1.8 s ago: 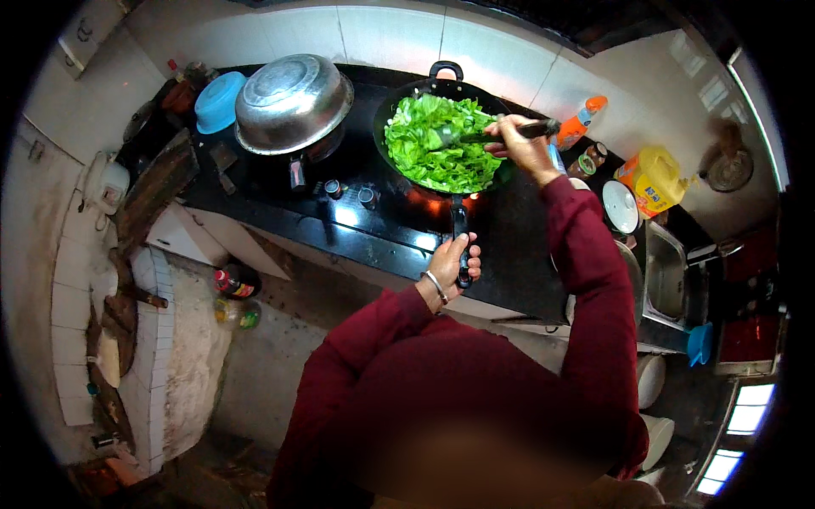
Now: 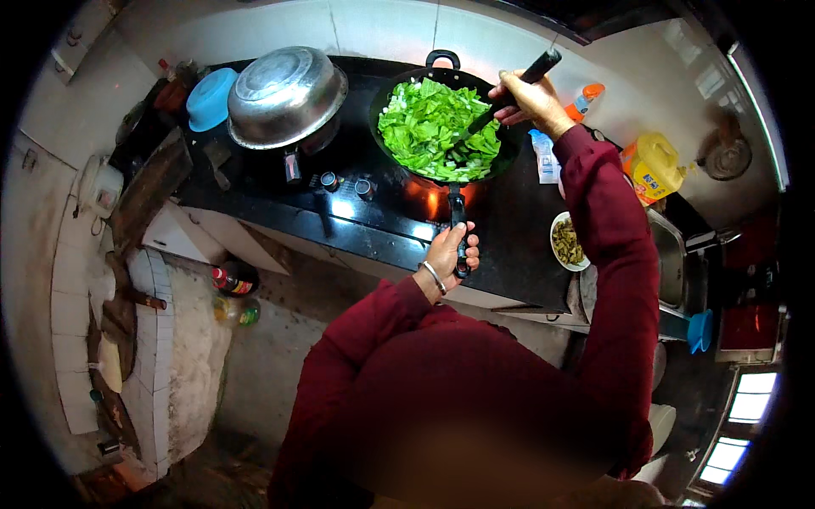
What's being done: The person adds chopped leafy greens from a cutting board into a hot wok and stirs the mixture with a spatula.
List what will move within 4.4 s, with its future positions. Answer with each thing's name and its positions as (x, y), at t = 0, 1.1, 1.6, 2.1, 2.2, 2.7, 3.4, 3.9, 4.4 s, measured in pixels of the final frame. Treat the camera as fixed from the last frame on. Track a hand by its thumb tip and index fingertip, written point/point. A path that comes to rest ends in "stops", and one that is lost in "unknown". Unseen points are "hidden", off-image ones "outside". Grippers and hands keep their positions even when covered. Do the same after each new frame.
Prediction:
metal spatula with black handle: (497, 109) (501, 95) (526, 91) (509, 119) (520, 121) (505, 112) (500, 159) (531, 100) (480, 79)
right hand: (505, 73)/(499, 83) (500, 47)/(507, 64) (514, 52)/(521, 69) (510, 118)/(517, 121) (527, 124)/(533, 127) (515, 109)/(509, 107) (527, 185)/(514, 177) (552, 98)/(549, 97) (508, 72)/(498, 69)

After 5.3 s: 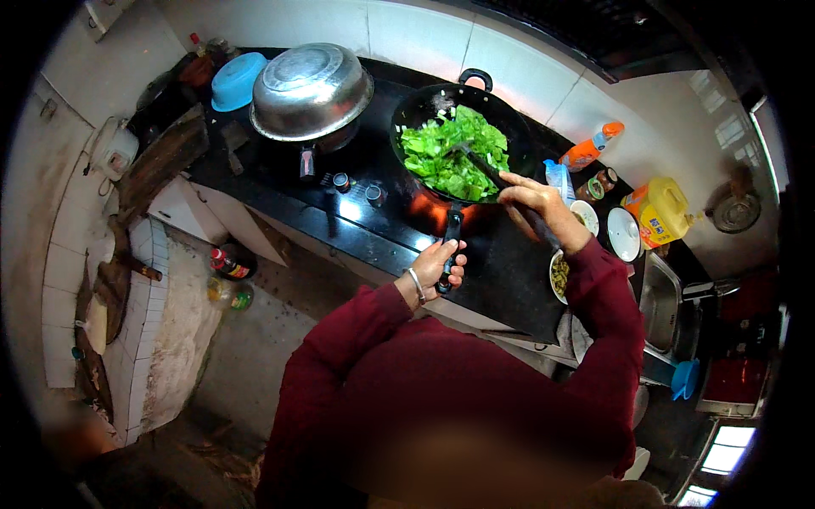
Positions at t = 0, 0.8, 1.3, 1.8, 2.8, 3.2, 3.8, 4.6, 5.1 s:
metal spatula with black handle: (500, 185) (509, 175) (522, 146) (502, 172) (491, 157) (492, 169) (492, 168) (551, 136) (523, 138)
right hand: (518, 207)/(511, 201) (519, 202)/(516, 195) (523, 166)/(521, 159) (516, 201)/(507, 195) (496, 176)/(494, 168) (502, 188)/(499, 179) (505, 185)/(502, 176) (568, 116)/(568, 126) (542, 91)/(539, 110)

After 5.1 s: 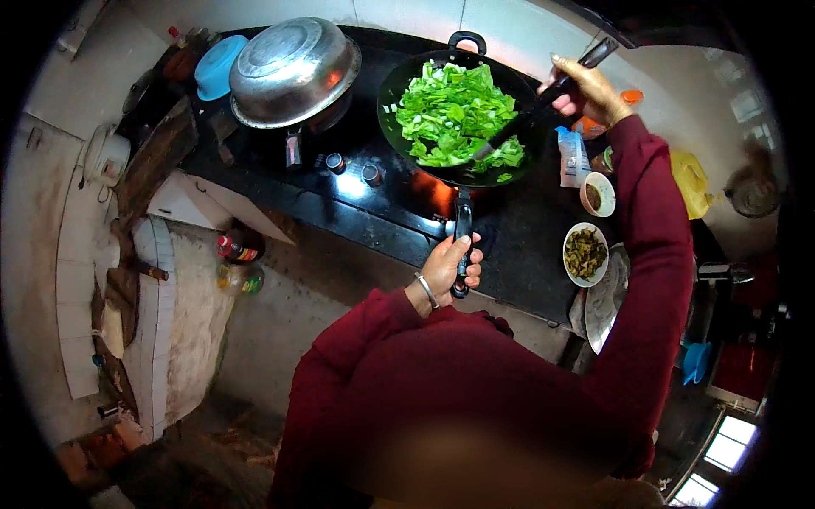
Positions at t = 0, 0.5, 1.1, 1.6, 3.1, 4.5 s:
metal spatula with black handle: (532, 108) (531, 126) (551, 149) (521, 111) (563, 106) (541, 82)
chopped leafy greens: (455, 115) (453, 113) (460, 115) (453, 114) (443, 119) (453, 139)
right hand: (553, 56)/(549, 77) (565, 80)/(553, 101) (600, 112)/(588, 133) (515, 86)/(515, 92) (584, 120)/(578, 112) (571, 82)/(568, 75)

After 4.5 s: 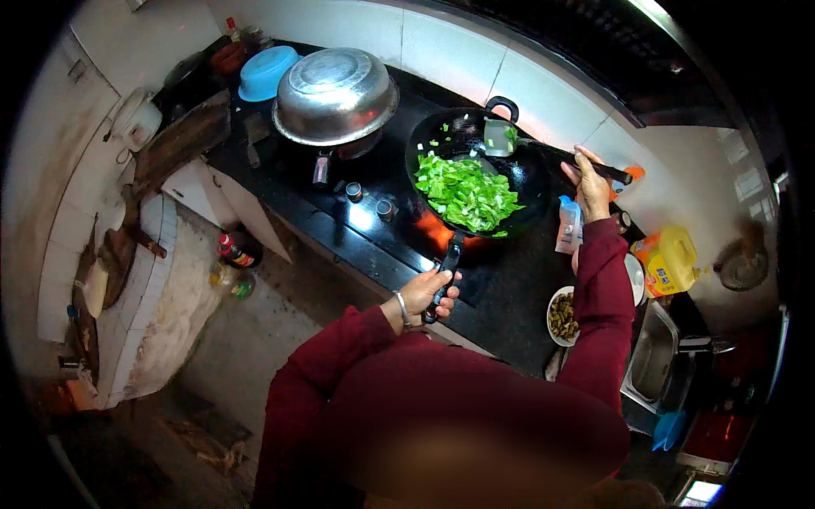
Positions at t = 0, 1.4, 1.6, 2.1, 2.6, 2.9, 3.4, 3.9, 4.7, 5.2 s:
metal spatula with black handle: (553, 153) (508, 224) (515, 211) (516, 207) (509, 206) (514, 197) (505, 208) (506, 220) (530, 240) (516, 198)
chopped leafy greens: (465, 192) (463, 169) (466, 158) (465, 162) (470, 178) stops
right hand: (580, 155)/(578, 149) (523, 247)/(514, 240) (527, 236)/(517, 229) (526, 236)/(521, 233) (520, 239)/(516, 235) (524, 225)/(520, 216) (509, 235)/(505, 229) (518, 261)/(511, 254) (543, 277)/(535, 269) (521, 232)/(515, 223)

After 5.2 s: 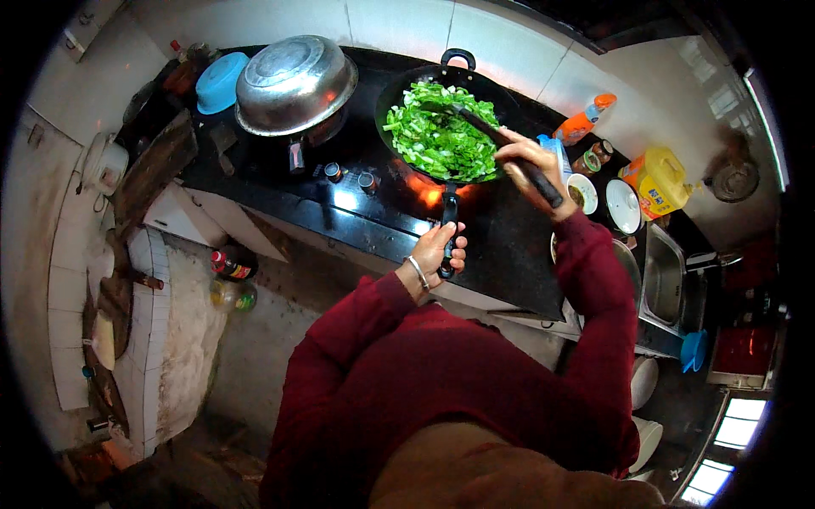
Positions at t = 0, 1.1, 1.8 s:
metal spatula with black handle: (497, 139) (520, 176) (505, 166)
left hand: (454, 223)/(461, 227) (459, 225)/(467, 230) (473, 226)/(479, 230)
right hand: (509, 172)/(501, 163) (543, 220)/(540, 216) (526, 198)/(519, 195)

